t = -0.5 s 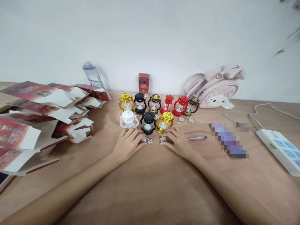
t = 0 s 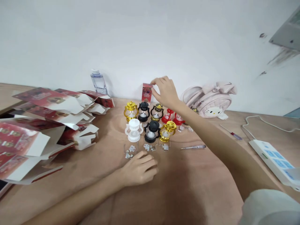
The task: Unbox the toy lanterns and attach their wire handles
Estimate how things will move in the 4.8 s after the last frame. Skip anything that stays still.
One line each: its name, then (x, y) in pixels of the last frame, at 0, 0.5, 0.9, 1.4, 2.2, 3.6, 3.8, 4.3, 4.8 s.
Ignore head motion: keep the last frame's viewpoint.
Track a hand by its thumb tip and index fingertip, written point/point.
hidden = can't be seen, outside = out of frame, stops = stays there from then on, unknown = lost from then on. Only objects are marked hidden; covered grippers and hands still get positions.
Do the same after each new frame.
red lantern box: (147, 92) (145, 97) (144, 96) (162, 125) (146, 169) (128, 167) (119, 168) (144, 204) (170, 217)
white toy lantern: hidden hidden hidden hidden hidden (182, 174) (204, 176) (209, 170) (228, 187)
left hand: (154, 168)/(155, 170) (153, 169)/(155, 169) (150, 168)/(153, 168) (136, 165)/(127, 142) (137, 162)/(128, 149) (116, 157)/(119, 144) (104, 165)/(100, 151) outside/(126, 209) outside/(137, 216)
right hand: (153, 91)/(152, 87) (144, 98)/(145, 92) (142, 98)/(140, 93) (185, 123)/(183, 106) (181, 167)/(169, 164) (210, 175)/(207, 176) (228, 166)/(223, 166) (218, 159)/(217, 155) (178, 209)/(186, 199)

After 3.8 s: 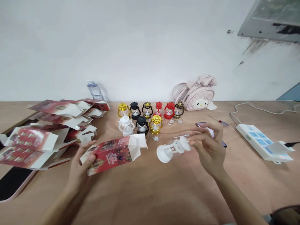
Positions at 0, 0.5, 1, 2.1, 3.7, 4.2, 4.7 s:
red lantern box: (112, 154) (126, 169) (141, 172) (138, 177) (75, 95) (87, 97) (87, 97)
white toy lantern: (173, 149) (182, 147) (182, 151) (182, 151) (183, 147) (154, 153) (142, 165)
left hand: (98, 150)/(96, 143) (124, 186)/(110, 169) (130, 194)/(116, 171) (120, 187)/(129, 172) (110, 92)/(99, 94) (154, 168)/(149, 149) (134, 162)/(135, 162)
right hand: (191, 140)/(189, 141) (189, 138)/(189, 136) (152, 174)/(148, 158) (152, 166)/(139, 156) (183, 154)/(185, 138) (164, 151)/(170, 144) (160, 150)/(160, 162)

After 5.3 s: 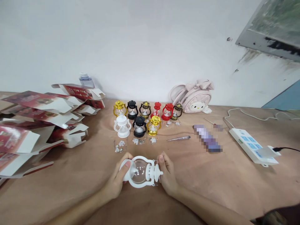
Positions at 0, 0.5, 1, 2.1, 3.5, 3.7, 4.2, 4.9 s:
white toy lantern: (141, 172) (139, 173) (137, 162) (136, 165) (129, 167) (128, 169) (128, 168) (126, 162)
wire lantern handle: (156, 172) (156, 173) (157, 158) (152, 156) (169, 137) (164, 137) stops
small white battery cover: hidden hidden hidden hidden (133, 175) (135, 171) (138, 172) (136, 163)
left hand: (129, 160)/(130, 167) (127, 164)/(129, 168) (129, 160)/(126, 163) (130, 166)/(126, 162) (133, 171)/(138, 164) (134, 170)/(137, 160) (134, 170)/(140, 162) (132, 161)/(135, 155)
right hand: (160, 154)/(159, 166) (157, 154)/(157, 165) (155, 148)/(160, 157) (154, 150)/(155, 159) (171, 133)/(170, 133) (157, 151)/(156, 149) (143, 169)/(142, 172) (164, 139)/(163, 142)

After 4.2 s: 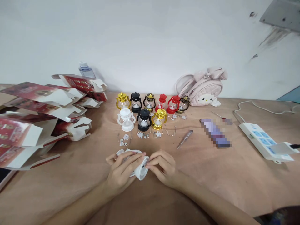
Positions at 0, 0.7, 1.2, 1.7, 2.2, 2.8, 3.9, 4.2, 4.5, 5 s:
white toy lantern: (134, 163) (131, 156) (132, 158) (132, 159) (134, 160) (132, 159) (132, 157) (133, 158) stops
small white battery cover: (144, 168) (142, 158) hidden hidden hidden (148, 162) (170, 133) stops
left hand: (139, 164)/(146, 157) (137, 156)/(140, 150) (138, 159)/(144, 152) (138, 160)/(142, 154) (137, 160)/(143, 152) (136, 160)/(142, 152) (139, 158)/(143, 150) stops
right hand: (149, 165)/(147, 167) (170, 134)/(168, 136) (144, 164)/(143, 164) (145, 167)/(143, 164) (146, 167)/(143, 167) (148, 165)/(145, 165) (146, 159)/(145, 158) (146, 160)/(144, 159) (148, 159)/(145, 159) (146, 161)/(144, 159)

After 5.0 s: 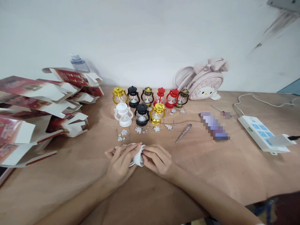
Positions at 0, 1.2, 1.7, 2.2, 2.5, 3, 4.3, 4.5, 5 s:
white toy lantern: (131, 154) (132, 155) (132, 155) (133, 154) (133, 152) (144, 136) (151, 118) (153, 126) (155, 137)
left hand: (138, 154)/(142, 147) (138, 155)/(141, 148) (139, 156)/(142, 147) (138, 154)/(142, 147) (138, 151)/(140, 145) (148, 148)/(160, 148) (154, 144)/(168, 149) (154, 150)/(166, 156) (153, 152)/(164, 158)
right hand: (144, 155)/(142, 154) (144, 156)/(143, 155) (145, 157)/(143, 158) (146, 156)/(143, 157) (147, 151)/(143, 150) (151, 138)/(146, 139) (153, 139)/(151, 139) (153, 139)/(150, 138) (155, 137)/(153, 137)

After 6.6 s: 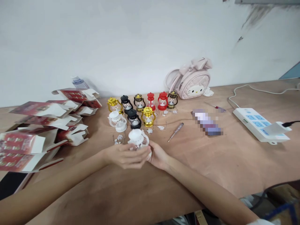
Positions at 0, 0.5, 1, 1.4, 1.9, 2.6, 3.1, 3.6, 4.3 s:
white toy lantern: (138, 141) (162, 135) (163, 137) (154, 129) (155, 130) (159, 132) (153, 148) (152, 148) (165, 119)
left hand: (138, 157)/(146, 164) (141, 159)/(156, 167) (137, 154)/(137, 141) (149, 149)/(147, 133) (145, 138)/(144, 138) (152, 134)/(150, 136) (142, 147)/(141, 150) (138, 146)/(137, 153) (146, 137)/(151, 140)
right hand: (142, 140)/(139, 143) (152, 131)/(148, 139) (152, 134)/(152, 142) (151, 137)/(151, 141) (152, 140)/(152, 140) (176, 117)/(185, 124) (157, 110)/(156, 111) (157, 114)/(157, 119) (158, 123)/(160, 116)

